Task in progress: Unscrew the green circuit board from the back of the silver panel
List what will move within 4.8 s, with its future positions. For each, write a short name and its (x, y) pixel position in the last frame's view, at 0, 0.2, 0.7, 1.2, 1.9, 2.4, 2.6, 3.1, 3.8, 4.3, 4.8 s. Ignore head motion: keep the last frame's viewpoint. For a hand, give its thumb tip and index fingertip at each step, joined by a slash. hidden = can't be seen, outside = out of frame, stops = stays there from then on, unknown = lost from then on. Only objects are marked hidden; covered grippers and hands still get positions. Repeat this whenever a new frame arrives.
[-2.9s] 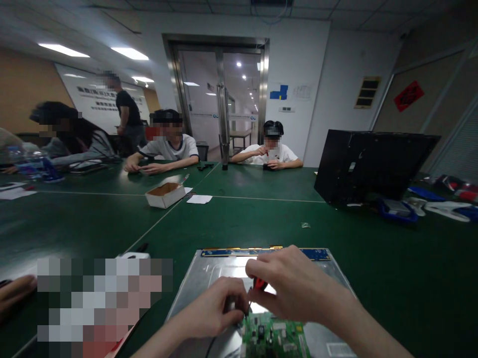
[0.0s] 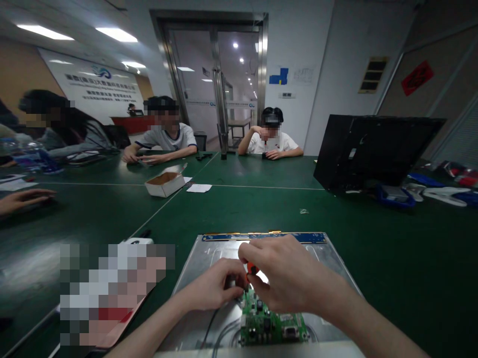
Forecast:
right hand: (250, 277)/(249, 271) (241, 276)/(253, 270) (241, 271)/(252, 270) (239, 280)/(249, 273) (245, 268)/(252, 268) (249, 266)/(254, 265) (253, 272)/(253, 263) (247, 273)/(253, 262) (254, 272)/(254, 264) (251, 281)/(251, 269) (249, 282)/(253, 267)

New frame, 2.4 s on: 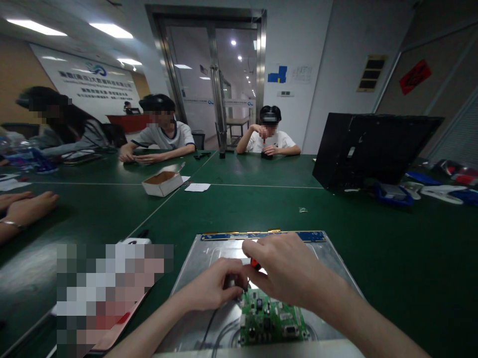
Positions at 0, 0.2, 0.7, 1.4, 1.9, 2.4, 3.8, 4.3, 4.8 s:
right hand: (248, 266)/(253, 265) (252, 272)/(252, 263) (246, 273)/(252, 262) (254, 272)/(253, 264) (250, 281)/(250, 269) (248, 283)/(252, 267) (249, 270)/(251, 262) (247, 275)/(252, 265) (246, 280)/(249, 268)

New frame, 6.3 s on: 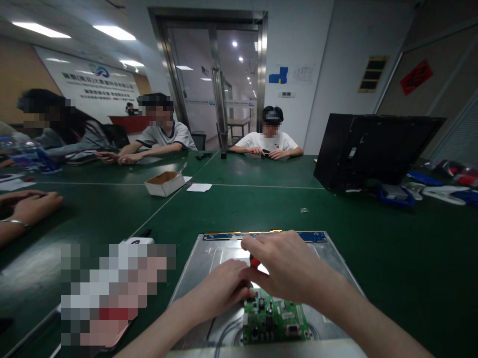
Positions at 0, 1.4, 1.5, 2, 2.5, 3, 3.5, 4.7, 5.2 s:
right hand: (245, 269)/(249, 261) (255, 266)/(251, 256) (254, 270)/(251, 257) (250, 263)/(252, 257) (254, 260)/(252, 255) (252, 267)/(252, 259) (247, 267)/(253, 259) (252, 263)/(253, 258) (251, 262)/(252, 257)

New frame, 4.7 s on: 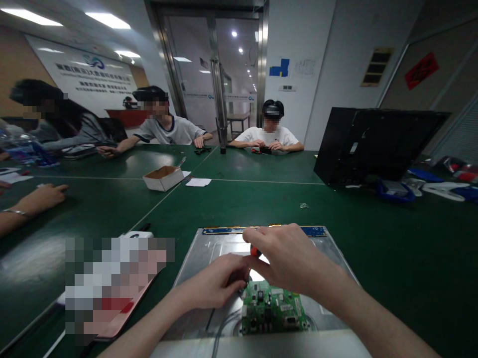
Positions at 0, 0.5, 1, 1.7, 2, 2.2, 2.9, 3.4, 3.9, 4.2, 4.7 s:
right hand: (250, 257)/(252, 251) (250, 256)/(251, 251) (248, 254)/(252, 250) (250, 258)/(250, 255) (252, 267)/(247, 260) (246, 266)/(250, 261) (253, 259)/(248, 253) (251, 258)/(251, 254) (253, 260)/(247, 251) stops

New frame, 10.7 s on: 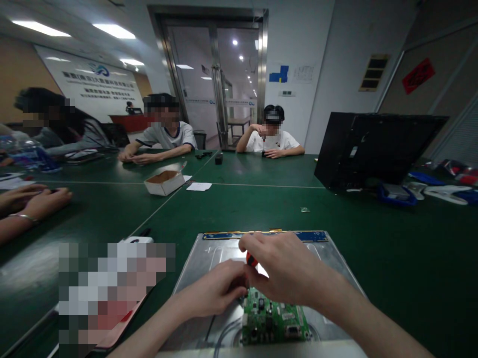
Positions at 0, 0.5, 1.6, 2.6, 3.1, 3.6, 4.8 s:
red and black screwdriver: (251, 261) (252, 260) (264, 245) (266, 241) (265, 242) (254, 256) (253, 259)
left hand: (244, 290)/(248, 289) (244, 291)/(249, 288) (241, 292)/(246, 290) (238, 271)/(242, 276) (239, 270)/(240, 276) (241, 272)/(246, 273) (238, 293)/(249, 290)
right hand: (252, 267)/(248, 262) (248, 265)/(247, 257) (260, 250)/(255, 240) (262, 247)/(257, 235) (262, 248)/(256, 237) (250, 265)/(242, 251) (250, 269)/(243, 252)

